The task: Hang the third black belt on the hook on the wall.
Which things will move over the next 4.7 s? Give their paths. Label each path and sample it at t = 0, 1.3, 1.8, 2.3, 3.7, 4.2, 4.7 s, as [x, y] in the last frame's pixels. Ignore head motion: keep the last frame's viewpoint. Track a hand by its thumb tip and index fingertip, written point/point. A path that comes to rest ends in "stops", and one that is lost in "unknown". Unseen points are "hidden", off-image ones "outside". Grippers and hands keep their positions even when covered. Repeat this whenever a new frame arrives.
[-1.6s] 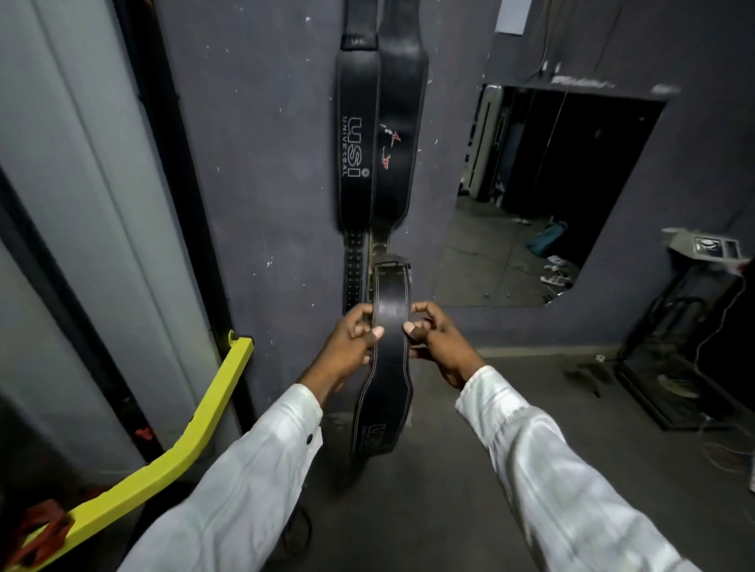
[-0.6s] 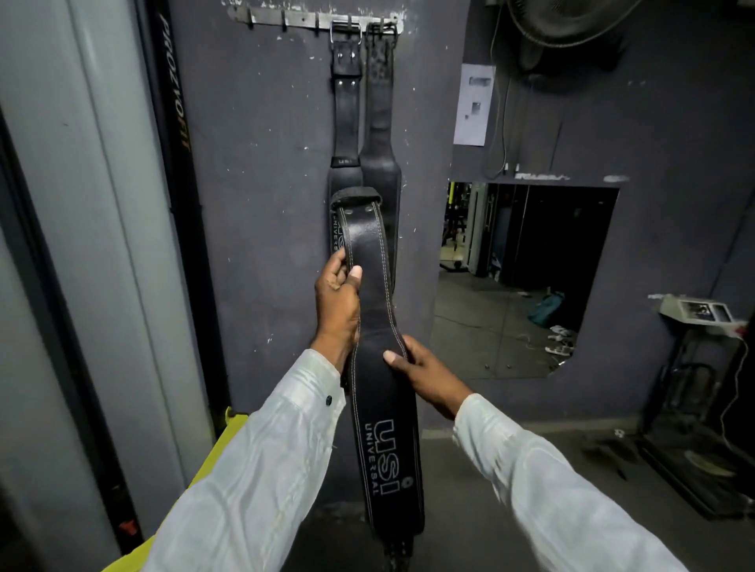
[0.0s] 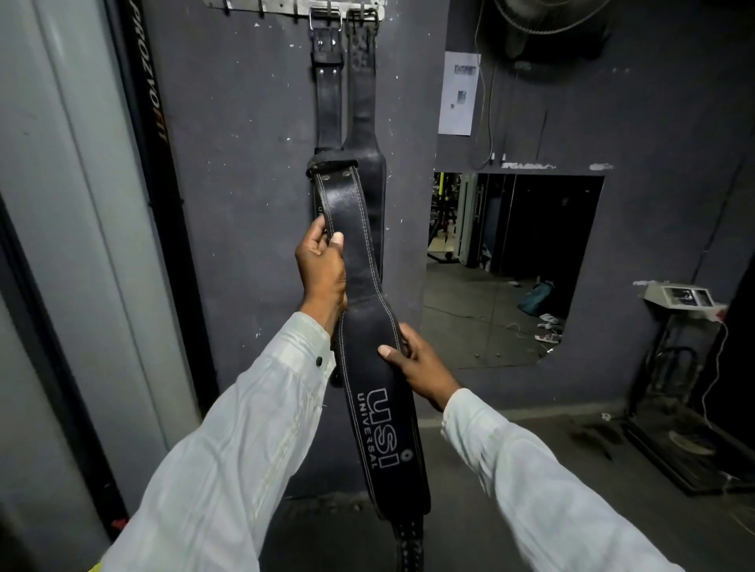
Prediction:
black leather USI weightlifting belt: [376, 375] [371, 374] [371, 359] [367, 344] [382, 433] [379, 407] [316, 322]
left hand: [343, 243]/[329, 224] [375, 323]/[375, 297] [365, 356]/[367, 326] [356, 393]/[359, 373] [361, 268]/[358, 250] [350, 260]/[331, 235] [306, 207]/[303, 195]
right hand: [381, 350]/[378, 331] [384, 238]/[390, 208] [395, 227]/[401, 193] [387, 206]/[392, 170] [383, 295]/[382, 259] [370, 284]/[381, 230] [320, 226]/[333, 185]

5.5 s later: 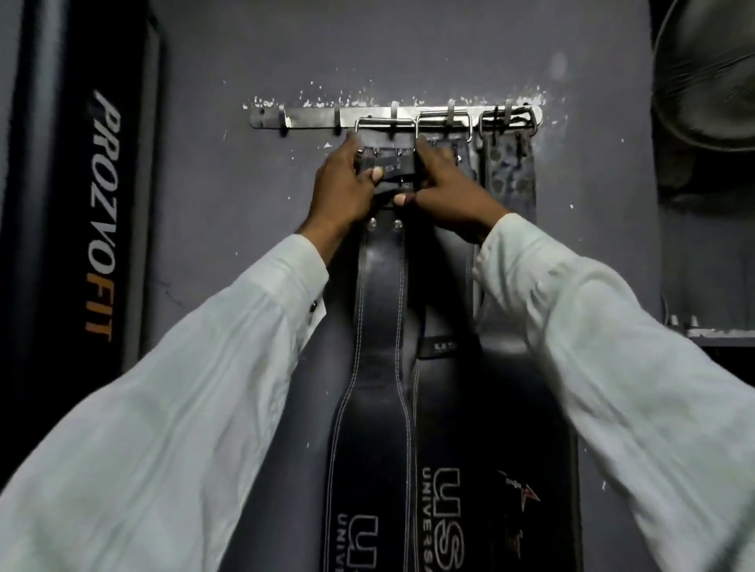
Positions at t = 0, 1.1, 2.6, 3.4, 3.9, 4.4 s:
black leather USI weightlifting belt: [372, 448] [385, 420] [393, 471] [394, 466] [400, 451] [393, 442]
left hand: [376, 169]/[360, 135] [387, 257]/[383, 239] [381, 433]/[377, 409] [381, 533]/[381, 500] outside/[388, 543] outside
right hand: [397, 204]/[419, 142] [400, 267]/[410, 243] [396, 463]/[402, 444] [403, 553]/[409, 509] outside/[419, 550] outside

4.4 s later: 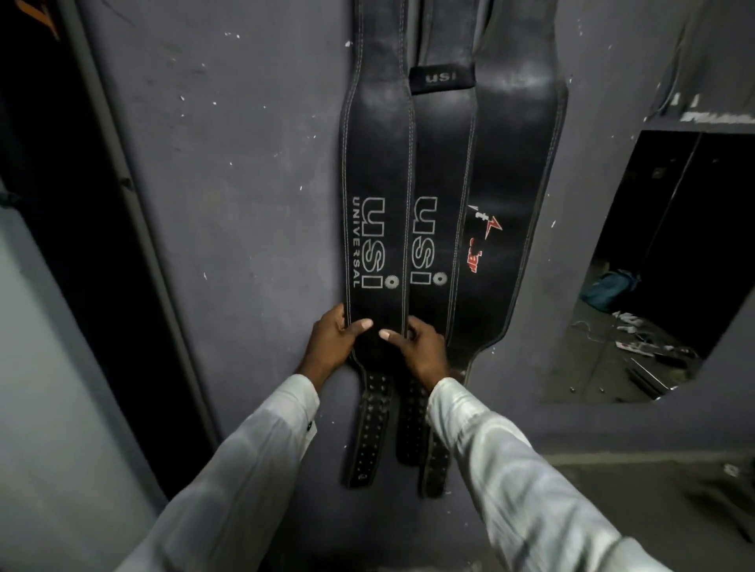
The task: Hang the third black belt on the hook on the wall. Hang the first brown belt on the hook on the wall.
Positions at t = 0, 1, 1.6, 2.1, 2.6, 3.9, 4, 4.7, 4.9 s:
left hand: [369, 324]/[365, 309] outside outside outside outside outside unknown
right hand: [380, 334]/[388, 333] outside outside outside outside unknown

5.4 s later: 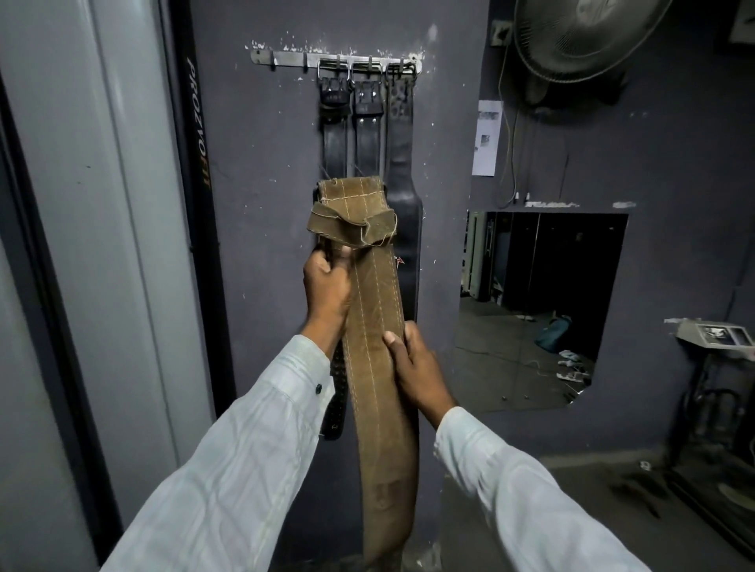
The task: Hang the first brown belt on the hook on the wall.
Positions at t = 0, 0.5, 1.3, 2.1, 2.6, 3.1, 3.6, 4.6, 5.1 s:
tan brown stitched belt: [380, 383] [365, 372] [380, 378] [394, 385] [388, 387] [386, 389] [381, 395] [404, 433] [343, 338]
left hand: [351, 241]/[349, 245] [344, 230]/[340, 240] [354, 241]/[354, 242] [387, 326]/[383, 305] [387, 362]/[388, 335] [372, 429]/[373, 402] [355, 404]/[360, 416] [375, 300]/[348, 279] [334, 234]/[316, 220]
right hand: [387, 334]/[390, 344] [376, 382]/[372, 372] [388, 433]/[386, 425] [400, 260]/[402, 246] [416, 251]/[419, 236] [414, 252]/[419, 238] [400, 268]/[402, 252] [413, 307]/[405, 285] [361, 244]/[367, 224]

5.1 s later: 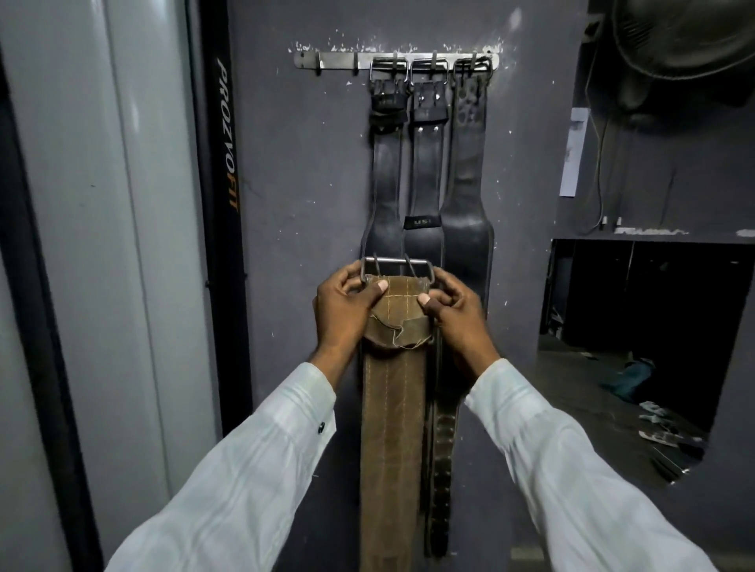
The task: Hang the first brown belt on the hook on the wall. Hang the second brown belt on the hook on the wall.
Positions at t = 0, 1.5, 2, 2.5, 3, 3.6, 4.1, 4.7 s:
tan brown stitched belt: [393, 454] [349, 247] [353, 250] [348, 255] [348, 265] [352, 357] stops
left hand: [384, 287]/[360, 265] [345, 90]/[335, 79] [339, 159]/[331, 139] [345, 256]/[345, 245] [338, 340]/[334, 346] outside outside outside
right hand: [423, 302]/[432, 272] [375, 91]/[375, 83] [369, 151]/[374, 123] [361, 256]/[362, 254] [354, 337]/[362, 333] outside outside outside

